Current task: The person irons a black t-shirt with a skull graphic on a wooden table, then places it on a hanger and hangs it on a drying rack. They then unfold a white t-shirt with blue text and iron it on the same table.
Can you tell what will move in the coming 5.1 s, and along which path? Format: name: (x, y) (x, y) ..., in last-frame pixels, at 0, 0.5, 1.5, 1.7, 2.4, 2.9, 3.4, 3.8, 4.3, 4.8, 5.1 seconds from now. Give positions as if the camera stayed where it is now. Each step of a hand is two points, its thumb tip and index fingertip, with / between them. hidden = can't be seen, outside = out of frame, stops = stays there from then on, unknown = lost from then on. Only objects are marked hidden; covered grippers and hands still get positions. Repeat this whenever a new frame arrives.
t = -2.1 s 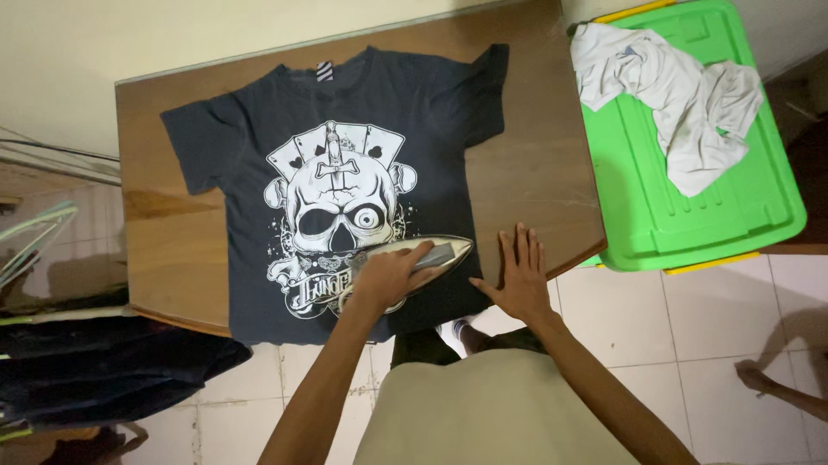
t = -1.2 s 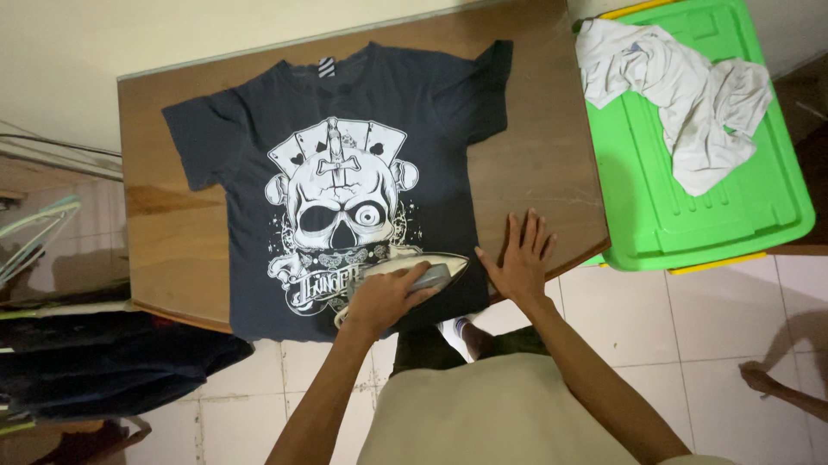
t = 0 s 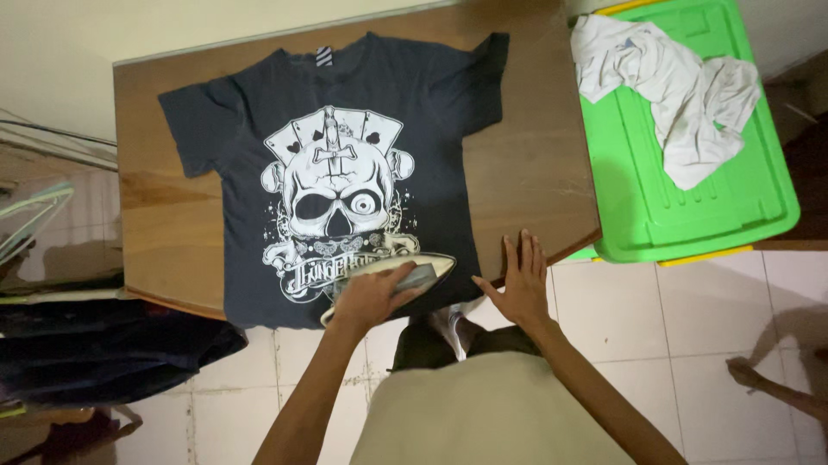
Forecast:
clothes iron: (397, 276) (423, 272) (420, 290) (418, 290) (350, 317) (262, 342) (196, 361) (117, 350) (54, 272) (76, 239) (78, 232)
left hand: (419, 291)/(413, 260) (448, 283)/(438, 254) (448, 304)/(436, 278) (451, 302)/(437, 275) (361, 320)/(342, 304) (240, 337)/(254, 343) (177, 367)/(205, 370) (107, 359)/(135, 354) (60, 292)/(82, 289) (78, 258)/(82, 255) (82, 253)/(91, 250)
right hand: (476, 280)/(511, 237) (485, 271)/(509, 235) (496, 265)/(509, 238) (496, 266)/(510, 238) (485, 263)/(500, 244) (413, 270)/(425, 251) (355, 281)/(359, 260) (314, 278)/(320, 257) (246, 261)/(262, 244) (257, 243)/(274, 227) (261, 238)/(280, 223)

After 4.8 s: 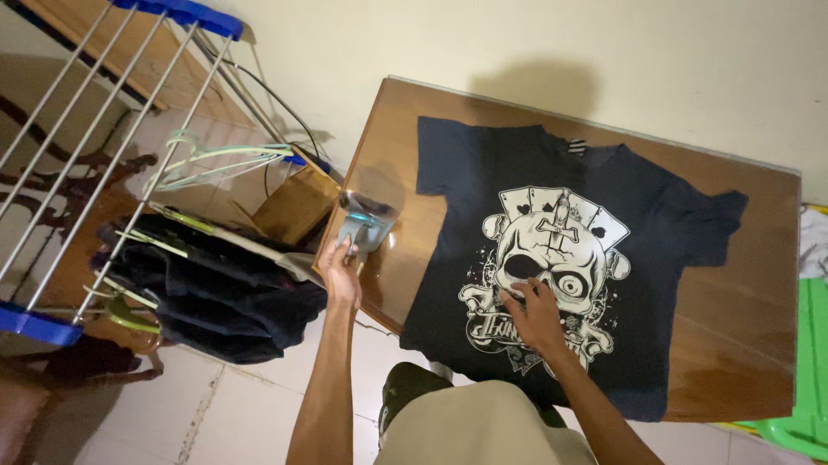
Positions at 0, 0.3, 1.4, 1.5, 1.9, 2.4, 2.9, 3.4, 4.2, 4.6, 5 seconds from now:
clothes iron: (365, 226) (369, 220) (385, 224) stops
black t-shirt with skull graphic: (550, 266) (550, 266) (550, 266) (550, 266) (550, 266) (538, 269) (558, 223) (576, 207) (594, 209) stops
left hand: (346, 239)/(349, 237) (352, 236)/(356, 235) (469, 202)/(459, 193) (473, 186)/(463, 177) (498, 143)/(489, 125) (506, 132)/(494, 125) (495, 103)/(488, 102) (503, 119)/(499, 83) (493, 150)/(481, 132) (526, 182)/(513, 154) (519, 213)/(504, 185)
right hand: (505, 297)/(515, 287) (506, 293)/(518, 283) (671, 262)/(683, 261) (688, 245)/(697, 243) (701, 177)/(709, 168) (686, 180)/(696, 176) (723, 149)/(728, 149) (697, 148)/(723, 130) (712, 197)/(731, 189) (675, 220)/(706, 200) (641, 247)/(669, 225)

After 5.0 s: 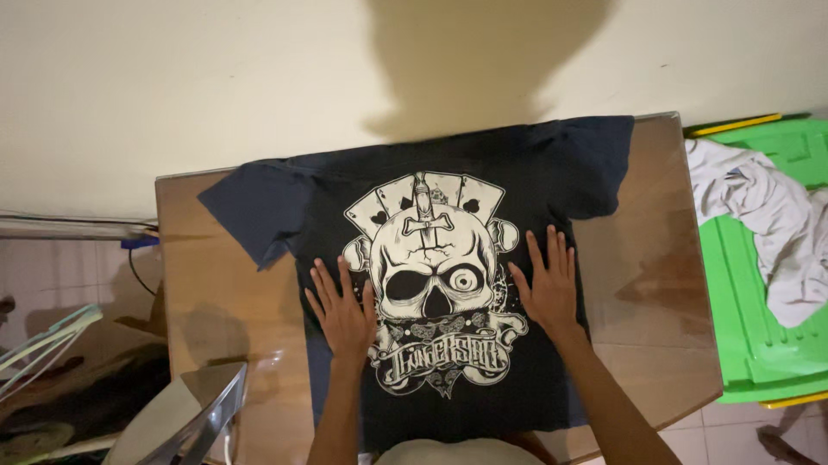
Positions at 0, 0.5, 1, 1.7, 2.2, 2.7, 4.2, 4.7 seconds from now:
left hand: (368, 285)/(339, 259) (362, 293)/(329, 268) (374, 318)/(342, 292) (363, 323)/(325, 305) (375, 347)/(342, 326) (369, 362)/(331, 343) (250, 442)/outside (197, 428)/(183, 423)
right hand: (513, 267)/(532, 233) (517, 277)/(538, 243) (520, 296)/(546, 262) (521, 315)/(548, 281) (523, 334)/(546, 298) (524, 348)/(544, 313) (534, 366)/(567, 325) (484, 415)/(510, 373)

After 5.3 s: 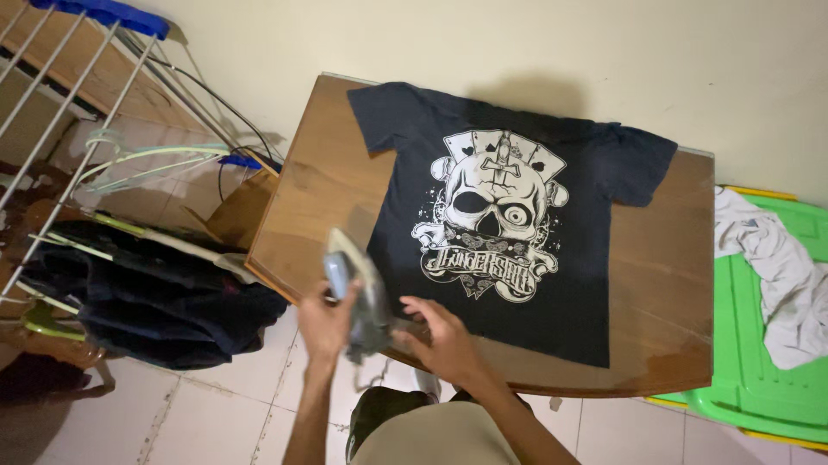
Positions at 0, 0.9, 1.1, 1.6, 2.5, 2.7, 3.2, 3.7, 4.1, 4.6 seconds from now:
clothes iron: (357, 294) (468, 286) (459, 272) (440, 264) (412, 255) (410, 253) (401, 265) (400, 280) (397, 286) (392, 295)
left hand: (358, 282)/(343, 292) (392, 290)/(372, 272) (379, 296)/(354, 272) (370, 299)/(349, 275) (371, 299)/(354, 275) (371, 300)/(355, 275) (371, 298)/(346, 273) (363, 320)/(338, 298) (361, 321)/(340, 296) (358, 328)/(336, 292)
right hand: (399, 337)/(406, 298) (465, 281)/(471, 274) (453, 253)/(460, 250) (430, 246)/(446, 241) (403, 248)/(415, 236) (400, 241)/(414, 238) (393, 268)/(401, 255) (396, 278)/(403, 269) (395, 286)/(396, 266) (389, 301)/(389, 281)

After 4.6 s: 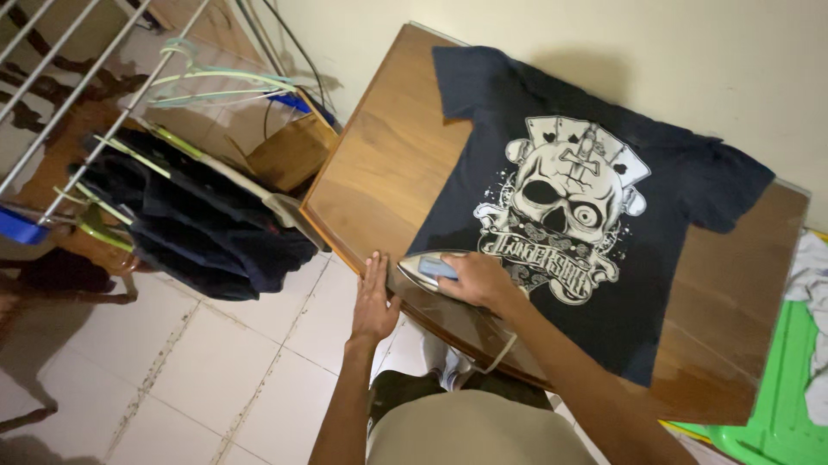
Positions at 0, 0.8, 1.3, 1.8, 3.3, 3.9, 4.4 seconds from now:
clothes iron: (448, 275) (534, 259) (518, 252) (526, 240) (488, 267) (555, 273) (552, 286)
left hand: (396, 298)/(382, 256) (447, 290)/(430, 258) (446, 290)/(429, 258) (443, 289)/(426, 256) (458, 294)/(420, 247) (443, 284)/(421, 250) (442, 283)/(420, 249)
right hand: (439, 280)/(441, 258) (530, 234)/(538, 234) (514, 228)/(524, 229) (529, 214)/(534, 223) (477, 266)/(481, 249) (545, 249)/(553, 249) (543, 273)/(549, 269)

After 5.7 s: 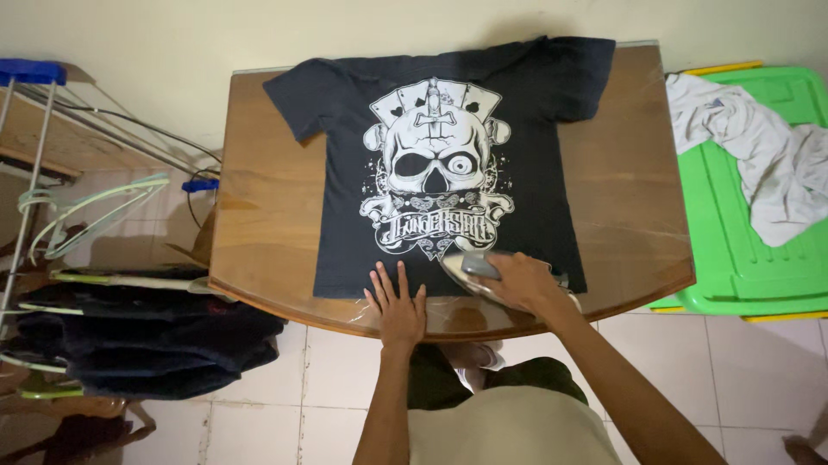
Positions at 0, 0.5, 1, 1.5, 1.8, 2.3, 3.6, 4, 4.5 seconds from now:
clothes iron: (497, 276) (483, 278) (469, 262) (430, 254) (417, 235) (440, 232) (495, 245) (519, 261) (521, 276)
left hand: (422, 289)/(398, 264) (444, 290)/(433, 263) (475, 293)/(461, 262) (429, 253)/(412, 225) (415, 223)/(399, 208) (441, 220)/(425, 202) (503, 235)/(492, 212) (533, 258)/(526, 232) (539, 281)/(535, 256)
right hand: (472, 280)/(488, 269) (476, 254)/(475, 253) (461, 261)/(448, 256) (554, 247)/(559, 237) (563, 260)/(567, 234) (567, 266)/(572, 242) (566, 269)/(573, 244) (582, 264)/(598, 241) (599, 262)/(615, 245)

